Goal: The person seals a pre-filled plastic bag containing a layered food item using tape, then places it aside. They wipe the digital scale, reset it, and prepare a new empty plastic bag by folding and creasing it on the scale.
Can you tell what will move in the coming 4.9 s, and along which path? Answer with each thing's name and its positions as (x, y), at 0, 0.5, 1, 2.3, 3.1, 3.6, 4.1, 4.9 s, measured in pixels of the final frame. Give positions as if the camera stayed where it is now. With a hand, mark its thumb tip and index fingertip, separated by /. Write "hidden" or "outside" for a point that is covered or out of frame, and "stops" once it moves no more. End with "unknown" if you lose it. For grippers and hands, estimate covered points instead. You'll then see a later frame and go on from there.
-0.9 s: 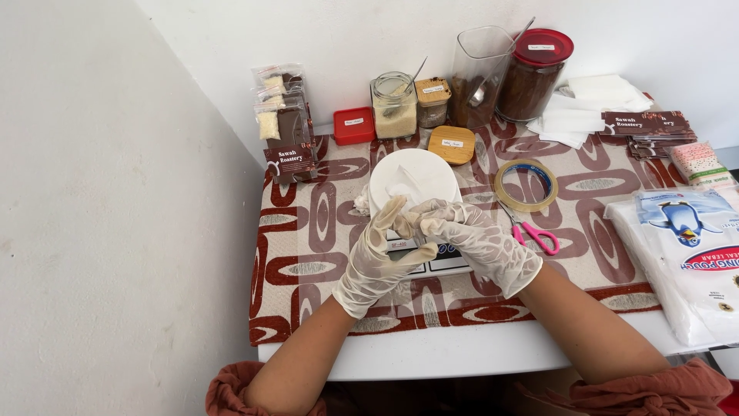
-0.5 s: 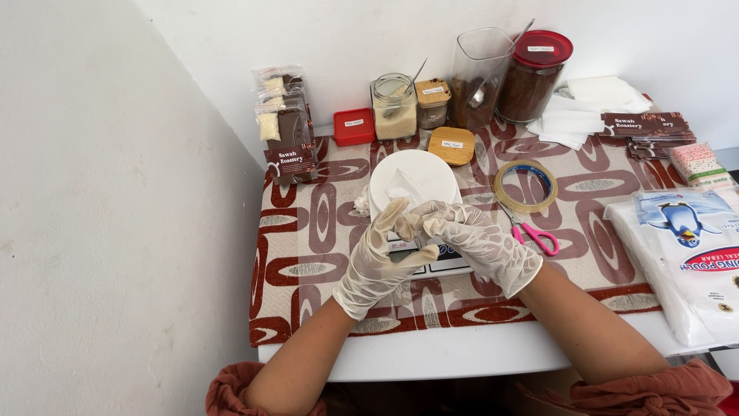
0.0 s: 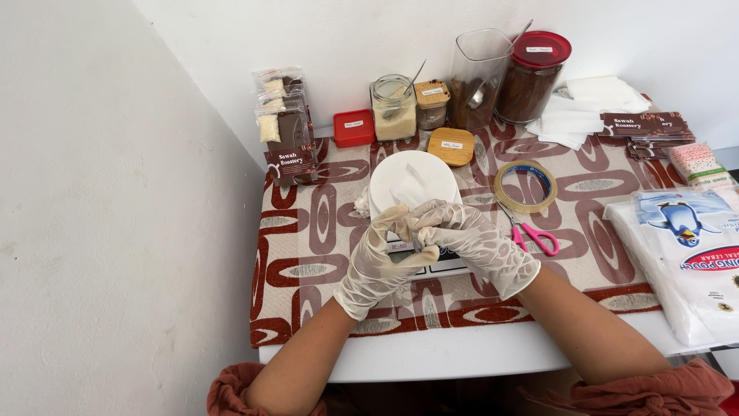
small clear plastic bag: (413, 206) (424, 198) (432, 205) (443, 206) (427, 200) (397, 205) (405, 209) (410, 216)
left hand: (419, 257)/(401, 206) (421, 255)/(414, 244) (424, 243)/(414, 232) (411, 282)/(414, 249) (373, 231)/(390, 227) (427, 242)/(416, 232) (445, 256)/(423, 212) (418, 232)/(395, 199)
right hand: (416, 236)/(410, 227) (419, 231)/(420, 231) (426, 233)/(422, 225) (428, 248)/(414, 248) (432, 224)/(422, 231) (450, 244)/(448, 243) (433, 219)/(432, 232) (410, 257)/(409, 225)

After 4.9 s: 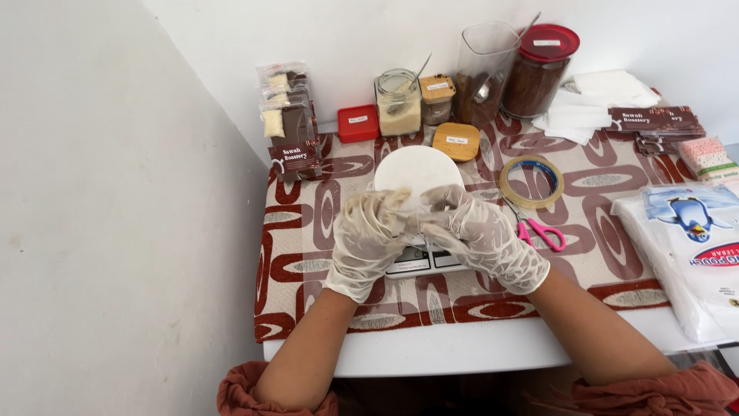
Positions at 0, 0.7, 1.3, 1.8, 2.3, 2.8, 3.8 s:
left hand: (424, 227)/(401, 193) (436, 237)/(407, 180) (410, 208)/(395, 172) (424, 212)/(394, 179) (418, 233)/(393, 195) (414, 225)/(373, 171) (404, 222)/(399, 196)
right hand: (416, 251)/(415, 220) (424, 215)/(416, 205) (424, 212)/(413, 200) (418, 226)/(405, 211) (423, 235)/(412, 220) (445, 208)/(439, 197) (432, 219)/(422, 205)

